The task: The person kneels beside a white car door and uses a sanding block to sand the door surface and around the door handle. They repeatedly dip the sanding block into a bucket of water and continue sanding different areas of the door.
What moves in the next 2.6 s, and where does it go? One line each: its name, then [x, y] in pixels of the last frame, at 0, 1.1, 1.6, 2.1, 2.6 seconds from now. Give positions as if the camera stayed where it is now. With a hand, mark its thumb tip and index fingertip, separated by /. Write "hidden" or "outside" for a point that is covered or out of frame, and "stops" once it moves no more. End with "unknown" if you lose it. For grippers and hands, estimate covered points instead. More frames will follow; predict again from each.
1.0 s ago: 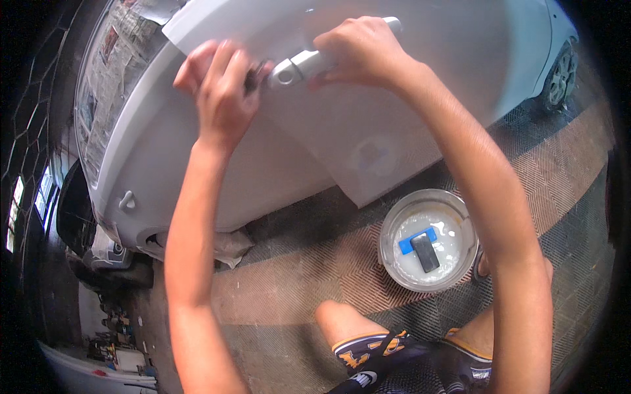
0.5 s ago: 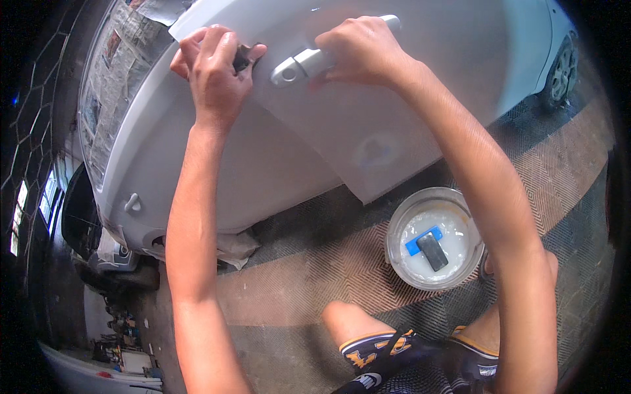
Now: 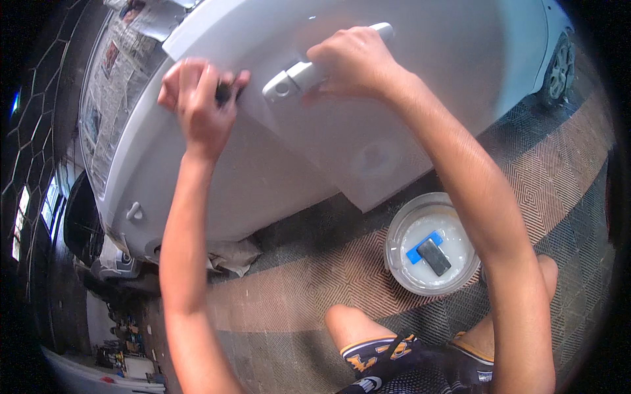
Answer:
small dark sanding block: [225, 92] [247, 111] [274, 63] [257, 118] [406, 224]
left hand: [249, 77]/[224, 81] [255, 87]/[237, 103] [281, 56]/[273, 51] [263, 99]/[249, 108] [419, 225]/[406, 222]

